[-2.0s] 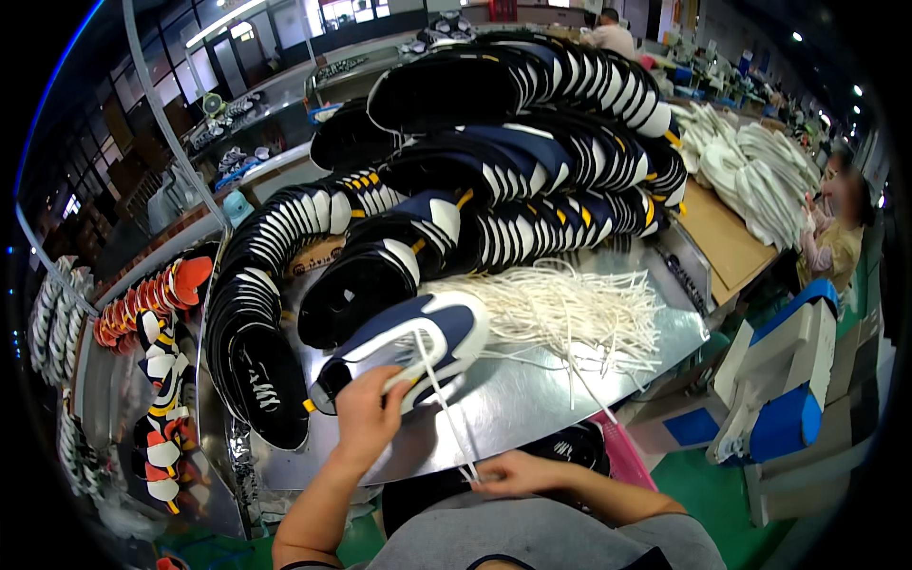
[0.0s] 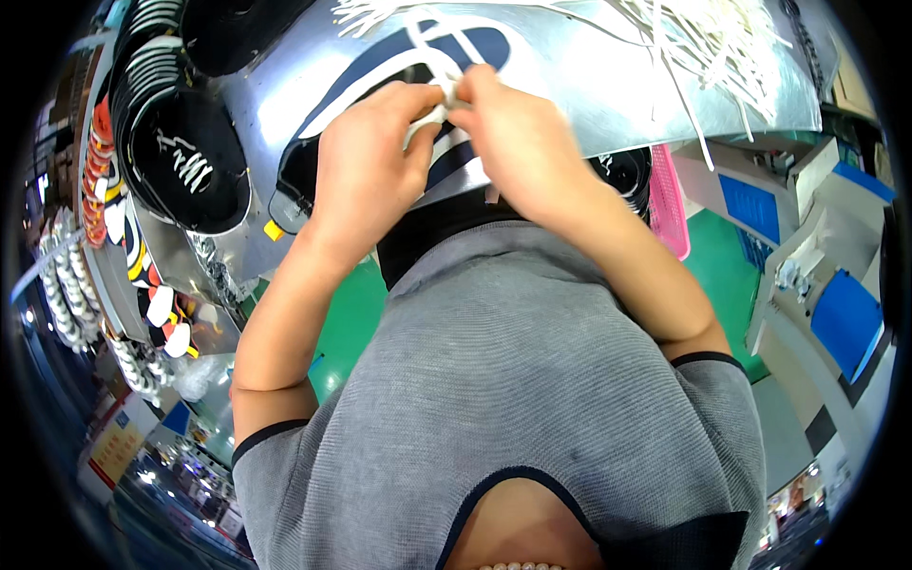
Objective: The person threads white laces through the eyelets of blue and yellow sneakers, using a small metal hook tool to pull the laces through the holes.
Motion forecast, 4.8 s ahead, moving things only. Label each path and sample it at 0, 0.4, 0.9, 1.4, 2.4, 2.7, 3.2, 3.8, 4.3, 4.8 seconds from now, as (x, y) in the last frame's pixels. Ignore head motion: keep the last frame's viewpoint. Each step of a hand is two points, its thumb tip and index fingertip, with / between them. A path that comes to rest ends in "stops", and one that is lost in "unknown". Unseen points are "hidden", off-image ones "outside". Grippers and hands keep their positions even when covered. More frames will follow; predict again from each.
navy and white sneaker upper: (399, 100) (382, 88) (382, 101) (414, 78) (438, 91) (380, 99) (401, 103) (409, 103) (414, 116) (392, 120)
white shoelace: (445, 71) (463, 169) (456, 139) (336, 103) hidden hidden (474, 102) (487, 116) (479, 125) (436, 128)
small metal hook tool: hidden (555, 42) (553, 51) (617, 46) (459, 70) (476, 72) (502, 75) (526, 96) (486, 65) (451, 40)
left hand: (428, 130)/(436, 105) (402, 138)/(421, 127) (396, 130)/(394, 125) (168, 145)/(163, 141) (411, 79)/(401, 71) (356, 128)/(348, 107) (437, 72)/(431, 69) (444, 88)/(429, 77) (428, 105)/(441, 113) (393, 98)/(384, 82)
right hand: (471, 123)/(482, 107) (495, 68)/(531, 20) (489, 72)/(513, 34) (569, 53)/(575, 22) (424, 93)/(426, 67) (442, 66)/(441, 52) (468, 95)/(484, 45) (489, 90)/(501, 85) (492, 81)/(497, 74) (448, 50)/(460, 42)

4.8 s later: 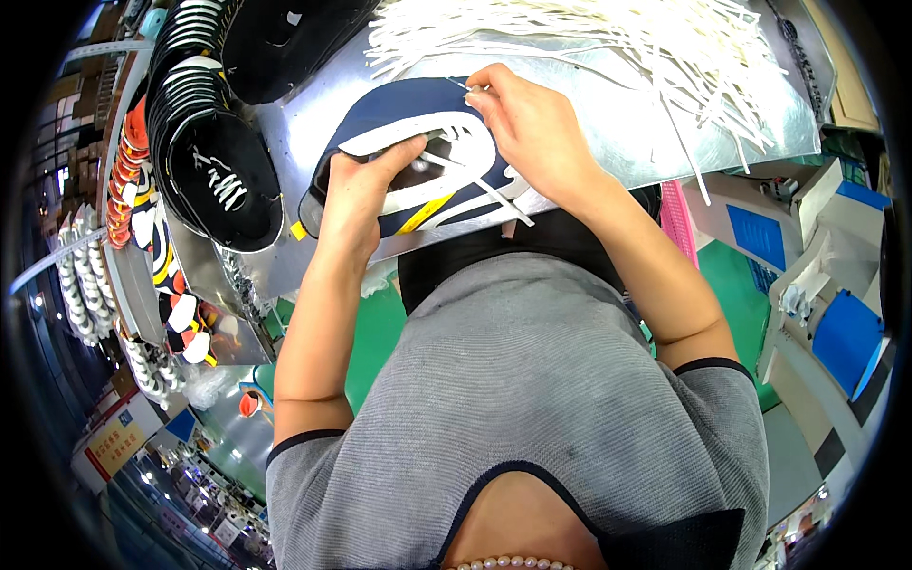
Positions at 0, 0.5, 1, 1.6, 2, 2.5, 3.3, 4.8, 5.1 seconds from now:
navy and white sneaker upper: (420, 160) (434, 158) (417, 155) (420, 156) (428, 159) (438, 174) (428, 168) (444, 138) (436, 104)
white shoelace: (459, 168) (435, 145) (460, 150) (461, 140) (463, 178) (480, 177) (475, 184) (497, 149) (487, 136)
small metal hook tool: (473, 88) (477, 85) (504, 82) (496, 138) (491, 173) (580, 16) (492, 161) (542, 247) (554, 224)
left hand: (422, 140)/(414, 123) (347, 205)/(358, 147) (439, 182)/(419, 173) (465, 199)/(445, 182) (453, 198)/(433, 193) (463, 216)/(435, 179) (443, 170)/(412, 136) (452, 167)/(454, 138) (439, 156)/(440, 134)
right hand: (471, 98)/(481, 90) (477, 97)/(490, 92) (496, 103)/(500, 87) (465, 176)/(474, 171) (476, 180)/(468, 163) (480, 78)/(467, 63) (473, 167)/(487, 151) (515, 265)/(514, 257) (524, 232)/(525, 214)

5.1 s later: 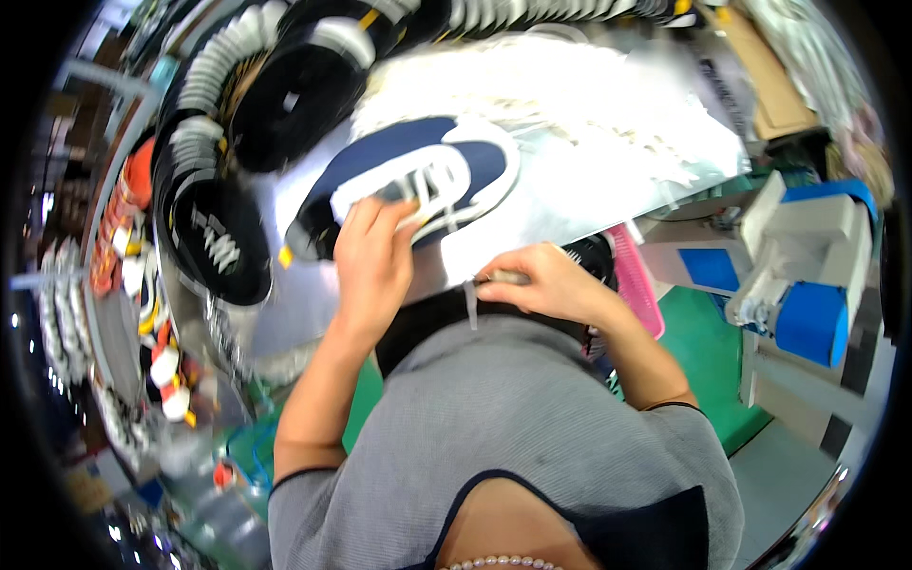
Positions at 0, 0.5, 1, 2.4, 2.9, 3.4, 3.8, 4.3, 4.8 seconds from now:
navy and white sneaker upper: (403, 185) (420, 182) (413, 208) (417, 215) (401, 227) (420, 225) (414, 232) stops
white shoelace: (445, 211) (434, 204) (442, 201) (448, 210) (439, 240) (447, 229) (443, 221) (442, 229) (426, 241)
small metal hook tool: (504, 278) (473, 257) (479, 199) (463, 225) (440, 222) (448, 192) (455, 167) (479, 211) (482, 196)
left hand: (407, 227)/(407, 209) (403, 226)/(404, 209) (425, 231)/(423, 209) (445, 241)/(434, 235) (427, 259)/(427, 248) (437, 262)/(428, 246) (412, 213)/(387, 189) (426, 222)/(399, 198) (414, 230)/(405, 203)
right hand: (479, 285)/(480, 274) (449, 276)/(456, 280) (453, 209)/(453, 194) (466, 238)/(481, 225) (448, 229)/(439, 215) (465, 58)/(455, 46) (427, 194)/(428, 179) (451, 210)/(460, 204) (433, 224)/(437, 209)

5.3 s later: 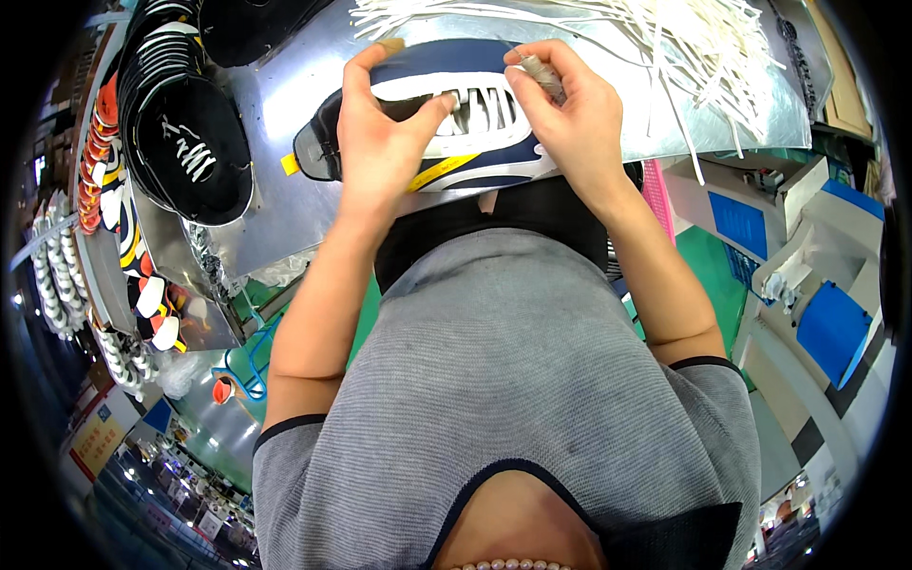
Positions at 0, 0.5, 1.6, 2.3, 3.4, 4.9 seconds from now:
navy and white sneaker upper: (439, 117) (448, 117) (427, 115) (425, 109) (442, 112) (416, 125)
white shoelace: (480, 111) (478, 127) (471, 87) (476, 93) (474, 96) (477, 101)
small metal hook tool: (539, 73) (526, 185) (506, 112) (469, 137) hidden (540, 65)
left hand: (449, 102)/(402, 56) (434, 73)/(420, 53) (452, 147)/(429, 128) (450, 155)/(435, 136) (463, 169)/(460, 141) (374, 171)/(340, 136)
right hand: (508, 77)/(511, 59) (472, 177)/(462, 172) (464, 116)/(475, 110) (473, 143)/(487, 140) (475, 147)/(487, 133) (513, 75)/(508, 63)

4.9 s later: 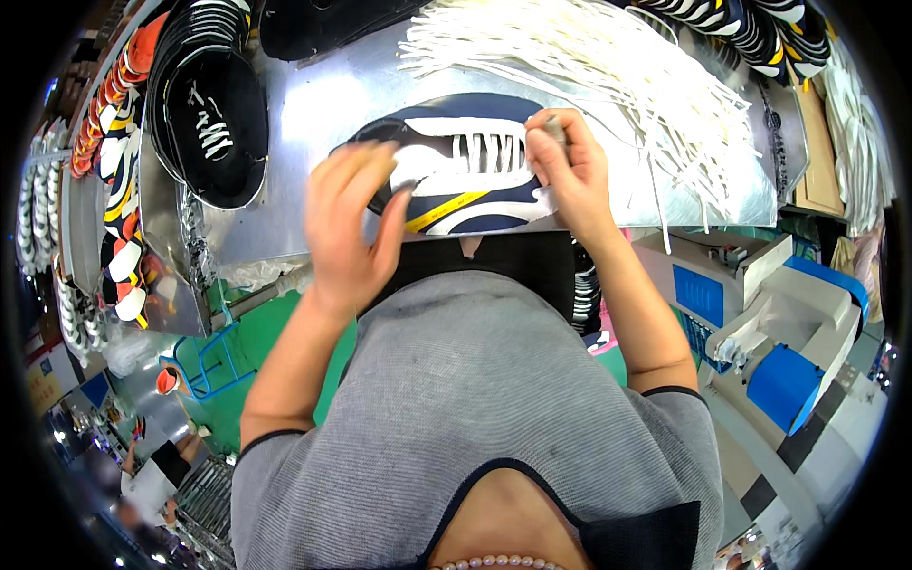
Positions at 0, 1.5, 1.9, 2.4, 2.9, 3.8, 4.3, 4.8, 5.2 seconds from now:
navy and white sneaker upper: (453, 164) (215, 110) (207, 117) stops
white shoelace: (484, 152) hidden (203, 119) stops
small metal hook tool: (554, 134) hidden hidden hidden (532, 189) (462, 143) (467, 163) (473, 158) (479, 141)
navy and white sneaker upper: (331, 26) (331, 26) outside outside (355, 116) (367, 140) (365, 157) (372, 170) (373, 167)
white shoelace: hidden hidden hidden (694, 295) (511, 225) (441, 181) (440, 171) (455, 197) (473, 219)
left hand: (394, 195)/(378, 155) (272, 23)/(253, 35) outside (252, 46)/(245, 42) (428, 137)/(428, 103) (401, 121)/(436, 139) (413, 142)/(427, 146) (426, 155)/(430, 149) (407, 168)/(421, 168)
right hand: (530, 138)/(528, 127) (510, 43)/(507, 29) (506, 38)/(503, 31) unknown

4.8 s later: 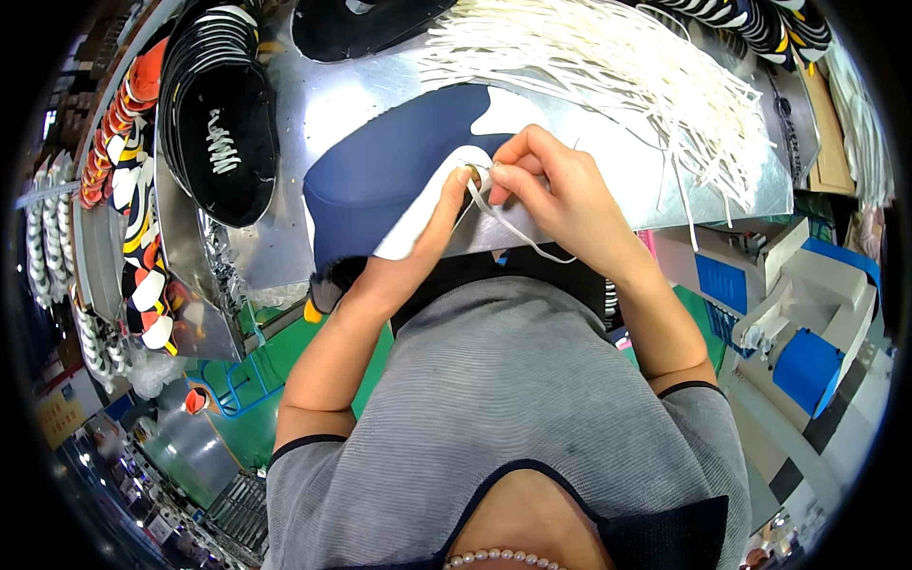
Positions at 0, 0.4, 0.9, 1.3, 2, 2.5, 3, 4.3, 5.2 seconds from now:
small metal hook tool: (510, 174) (514, 156) (546, 107) (511, 164) (606, 214) (528, 101) (544, 191) (625, 217) (570, 141)
navy and white sneaker upper: (413, 192) (411, 187) (419, 163) (409, 140) (440, 159) (429, 161) (442, 156) (407, 139) (436, 156)
white shoelace: (496, 214) (513, 233) (511, 219) (469, 152) (552, 259) (489, 151) (495, 150) (515, 223) (500, 209)
left hand: (465, 174)/(466, 167) (444, 186)/(456, 184) (421, 186)/(427, 183) (432, 183)/(422, 163) (454, 184)/(447, 162) (493, 170)/(474, 162) (493, 152)/(468, 158) (439, 175)/(443, 171) (461, 160)/(462, 158)
right hand: (499, 172)/(504, 167) (518, 157)/(521, 147) (502, 114)/(521, 100) (474, 175)/(482, 167) (568, 225)/(569, 224) (499, 107)/(497, 102) (523, 186)/(530, 184) (604, 228)/(592, 199) (531, 146)/(546, 140)

